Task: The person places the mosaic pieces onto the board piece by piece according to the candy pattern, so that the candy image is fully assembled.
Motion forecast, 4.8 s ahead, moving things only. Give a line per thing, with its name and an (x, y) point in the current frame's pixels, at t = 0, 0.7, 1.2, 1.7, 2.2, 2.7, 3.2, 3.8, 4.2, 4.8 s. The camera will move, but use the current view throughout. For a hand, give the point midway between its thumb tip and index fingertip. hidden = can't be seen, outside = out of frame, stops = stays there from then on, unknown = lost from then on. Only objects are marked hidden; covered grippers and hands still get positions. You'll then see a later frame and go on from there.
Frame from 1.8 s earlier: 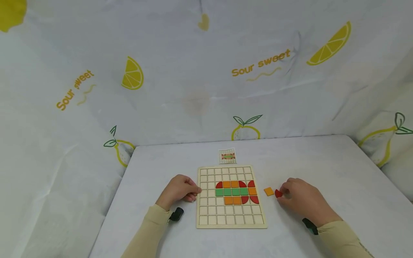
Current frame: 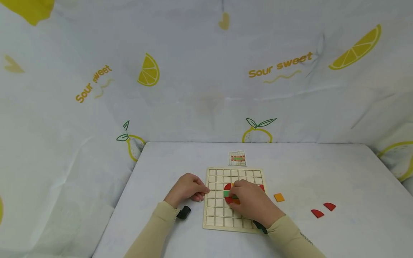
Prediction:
red quarter-circle mosaic piece: (330, 206) (330, 206) (330, 206) (330, 206) (330, 206) (331, 206) (309, 196) (242, 181) (222, 182) (218, 186)
right hand: (235, 205) (234, 206) (239, 202) (287, 198) (330, 206) (336, 211) (314, 201) (246, 185) (228, 188) (223, 188)

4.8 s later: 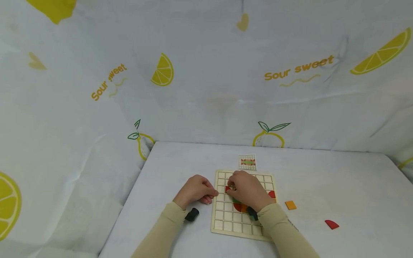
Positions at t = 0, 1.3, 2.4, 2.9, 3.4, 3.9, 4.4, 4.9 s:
orange square mosaic piece: (290, 205) (290, 205) (288, 204) (267, 195) (237, 195) (230, 196) stops
right hand: (233, 192) (294, 201) (296, 206) (273, 199) (244, 199) (238, 200) stops

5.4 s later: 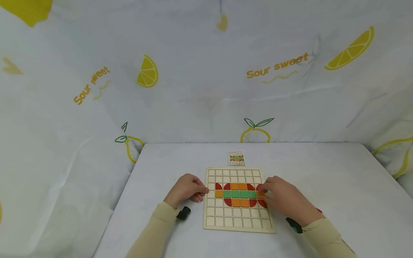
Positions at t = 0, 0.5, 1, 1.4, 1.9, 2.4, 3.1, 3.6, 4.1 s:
red quarter-circle mosaic piece: (318, 211) (318, 211) (313, 208) (303, 203) (304, 204) (298, 200) (283, 193) (244, 190) (224, 197)
right hand: (266, 199) (314, 211) (316, 210) (306, 206) (312, 206) (303, 204) (286, 199) (247, 194) (227, 201)

